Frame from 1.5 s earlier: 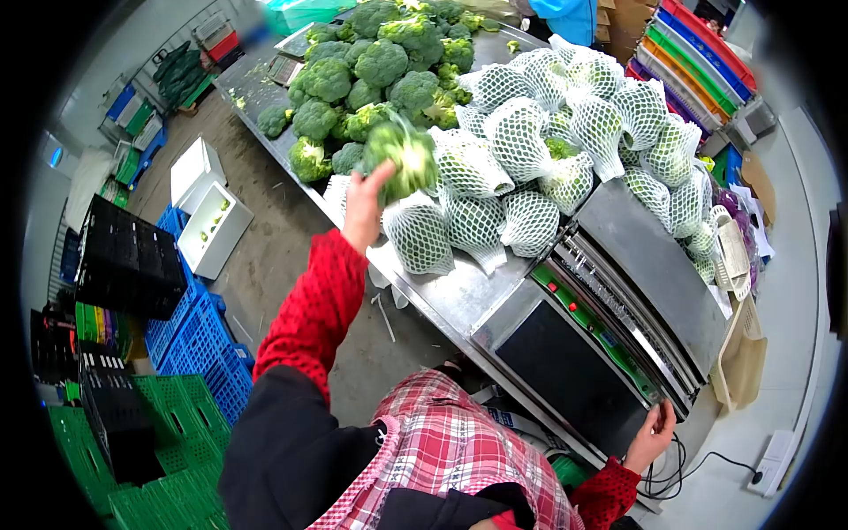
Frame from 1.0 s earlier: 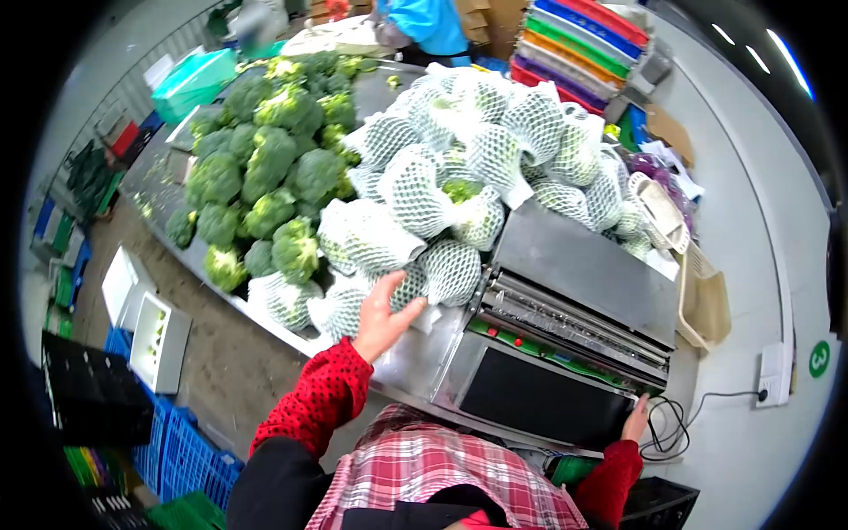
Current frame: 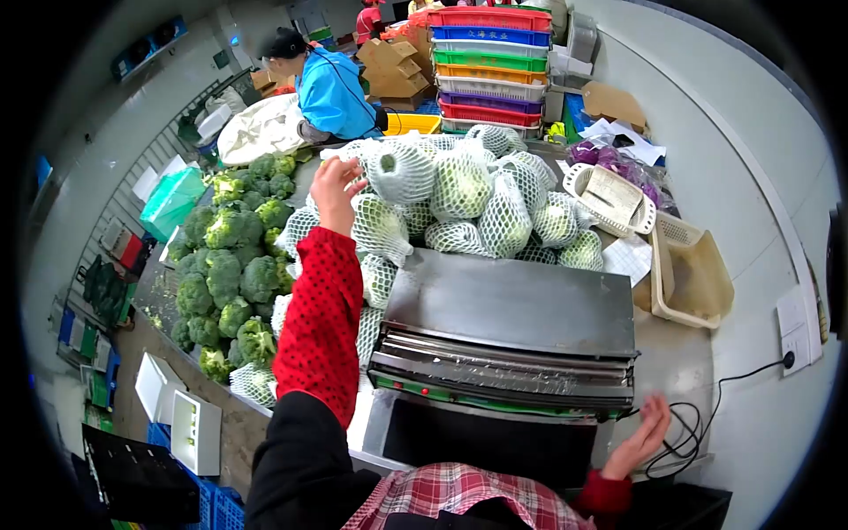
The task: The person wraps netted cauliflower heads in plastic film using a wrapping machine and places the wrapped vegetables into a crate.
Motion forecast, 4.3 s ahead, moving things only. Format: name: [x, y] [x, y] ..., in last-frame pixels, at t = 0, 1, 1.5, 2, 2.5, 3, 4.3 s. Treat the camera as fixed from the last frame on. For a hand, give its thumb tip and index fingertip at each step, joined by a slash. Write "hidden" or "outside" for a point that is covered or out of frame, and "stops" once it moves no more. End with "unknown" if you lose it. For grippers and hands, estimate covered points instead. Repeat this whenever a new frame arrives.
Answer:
broccoli head in white foam net: [400, 170] [461, 258] [511, 302] [517, 294] [517, 294] [518, 298] [461, 491]
clear plastic film sheet: hidden hidden hidden [494, 376] [490, 366] [515, 317] [459, 487]
left hand: [345, 160]/[339, 154] [471, 294]/[451, 283] [512, 371]/[510, 329] [412, 355]/[384, 354] [367, 331]/[361, 345] [485, 283]/[508, 264] [445, 493]/[451, 489]
right hand: [657, 411]/[659, 395] [535, 283]/[535, 264] [536, 301]/[548, 277] [580, 372]/[603, 386] [637, 389]/[638, 397] [560, 306]/[552, 276] [494, 493]/[501, 496]

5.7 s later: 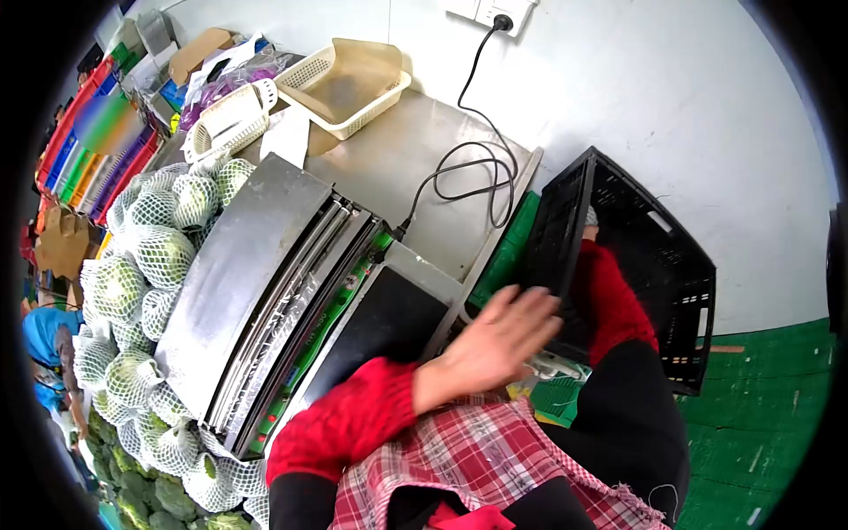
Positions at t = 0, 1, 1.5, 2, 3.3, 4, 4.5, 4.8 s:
broccoli head in white foam net: [117, 285] [117, 285] [117, 285] [117, 285] [199, 309] [223, 352] [210, 335] [210, 335]
beige rectangular plastic basket: [342, 87] [342, 87] [342, 87] [342, 87] [329, 79] [338, 74] [306, 38] [273, 43]
brown liner sheet: [348, 83] [348, 83] [348, 83] [348, 83] [348, 83] [336, 68] [309, 33] [281, 33]
left hand: [524, 371]/[547, 319] [513, 342]/[510, 314] [530, 330]/[521, 307] unknown
right hand: [566, 212]/[576, 222] [671, 242]/[694, 237] [636, 231]/[661, 228] unknown

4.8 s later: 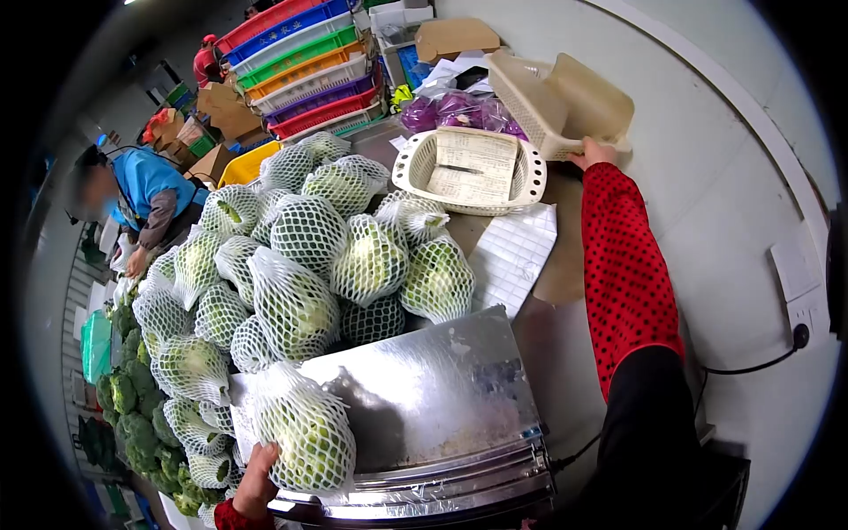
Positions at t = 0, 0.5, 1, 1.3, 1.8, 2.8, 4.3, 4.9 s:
broccoli head in white foam net: [305, 431] [305, 431] [304, 432] [305, 431] [303, 432] [326, 477] stops
beige rectangular plastic basket: [562, 106] [561, 116] [561, 112] [559, 111] [614, 226] [612, 244] [612, 244] [636, 155]
brown liner sheet: [579, 102] [578, 107] [578, 103] [576, 104] [621, 233] [568, 258] [626, 251] [656, 160]
left hand: [266, 443]/[285, 430] [270, 443]/[283, 430] [266, 440]/[287, 429] [269, 442]/[289, 430] [259, 434]/[287, 427] [514, 293]/[552, 274] [501, 385]/[524, 336] [502, 385]/[525, 338]
right hand: [585, 134]/[590, 135] [546, 233]/[560, 242] [581, 140]/[570, 156] [594, 136]/[591, 144] [615, 296]/[610, 300] [617, 271]/[616, 264] [522, 241]/[524, 225] [652, 254]/[642, 245]

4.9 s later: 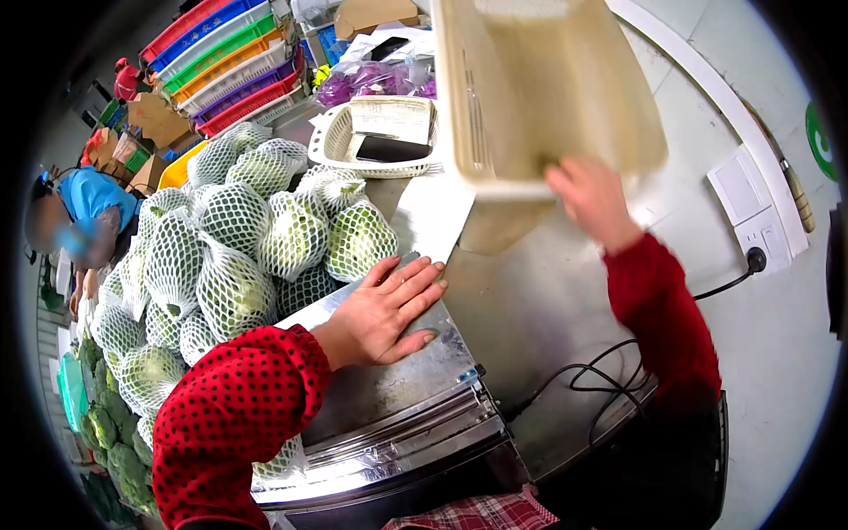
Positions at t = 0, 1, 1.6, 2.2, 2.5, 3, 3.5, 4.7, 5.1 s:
broccoli head in white foam net: [280, 458] [280, 458] [280, 458] [262, 425] [262, 413] [265, 407] [265, 407] outside outside
beige rectangular plastic basket: [546, 95] [473, 70] [456, 86] stops
brown liner sheet: [563, 95] [506, 73] [513, 81] stops
clear plastic film sheet: hidden hidden hidden hidden hidden [304, 487] [272, 427] outside outside
left hand: [429, 335]/[442, 283] [427, 336]/[441, 282] [243, 366]/[230, 313] [218, 429]/[210, 400] [200, 432]/[203, 394] [251, 497]/[253, 499] [201, 402]/[195, 395] outside outside
right hand: [569, 186]/[556, 178] [497, 121]/[506, 91] [362, 277]/[366, 239] [271, 404]/[277, 414] [279, 386]/[300, 383] [385, 465]/[405, 459] [307, 369]/[304, 354] outside outside

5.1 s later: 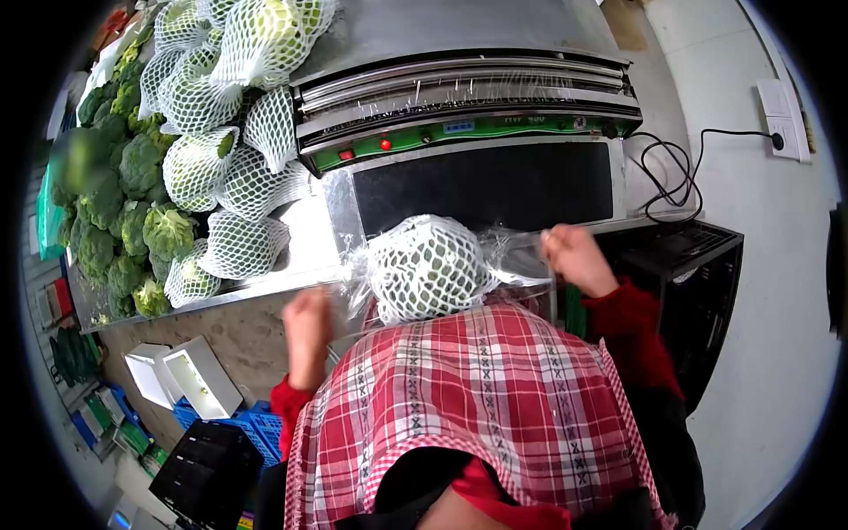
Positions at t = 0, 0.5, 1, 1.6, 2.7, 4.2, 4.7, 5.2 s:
broccoli head in white foam net: [427, 269] [474, 340] [668, 314] [679, 291] hidden hidden hidden hidden
broccoli head in white foam net: [272, 33] [272, 33] [272, 33] [272, 33] [272, 33] [272, 33] [272, 33] [292, 45]
broccoli head in white foam net: [272, 126] [272, 126] [272, 126] [272, 126] [284, 110] [220, 133] [197, 143] [209, 144]
clear plastic film sheet: [435, 269] [471, 339] [672, 316] [682, 292] hidden hidden hidden hidden
left hand: [325, 284]/[334, 298] [508, 279]/[503, 257] [622, 337]/[638, 284] [412, 150]/[381, 117] [284, 95]/[242, 82] [214, 155]/[165, 135] [190, 152]/[152, 131] [232, 44]/[224, 44]
right hand: [538, 236]/[540, 254] [458, 257]/[450, 262] [699, 340]/[691, 294] [705, 293]/[702, 299] outside outside [553, 10]/[578, 43] outside

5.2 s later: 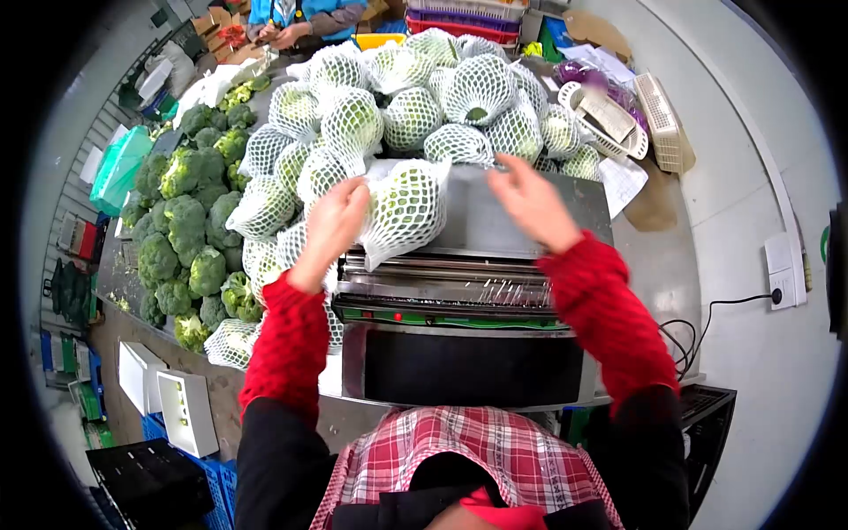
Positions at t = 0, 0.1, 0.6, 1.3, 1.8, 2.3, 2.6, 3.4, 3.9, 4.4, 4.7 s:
broccoli head in white foam net: [404, 208] [423, 206] [480, 213] [485, 214] [485, 214] [489, 213] [473, 352] [445, 418] [481, 457] [555, 492] [683, 477]
clear plastic film sheet: hidden hidden hidden [476, 287] [493, 254] [485, 236] [473, 344] [442, 418] [482, 452] [561, 495] [685, 478]
left hand: [365, 195]/[353, 182] [401, 183]/[393, 181] [446, 202]/[453, 213] [377, 279]/[349, 285] [331, 210]/[326, 225] [450, 212]/[479, 193] [437, 371]/[441, 321] [345, 409]/[353, 422] [485, 426]/[483, 411] [546, 495]/[574, 446] [619, 469]/[630, 446]
right hand: [493, 178]/[505, 163] [454, 168]/[466, 163] [506, 186]/[513, 184] [568, 291]/[585, 298] [639, 231]/[639, 247] [518, 229]/[514, 191] [523, 367]/[511, 322] [526, 402]/[521, 415] [480, 410]/[478, 408] [556, 476]/[556, 438] [687, 500]/[693, 483]

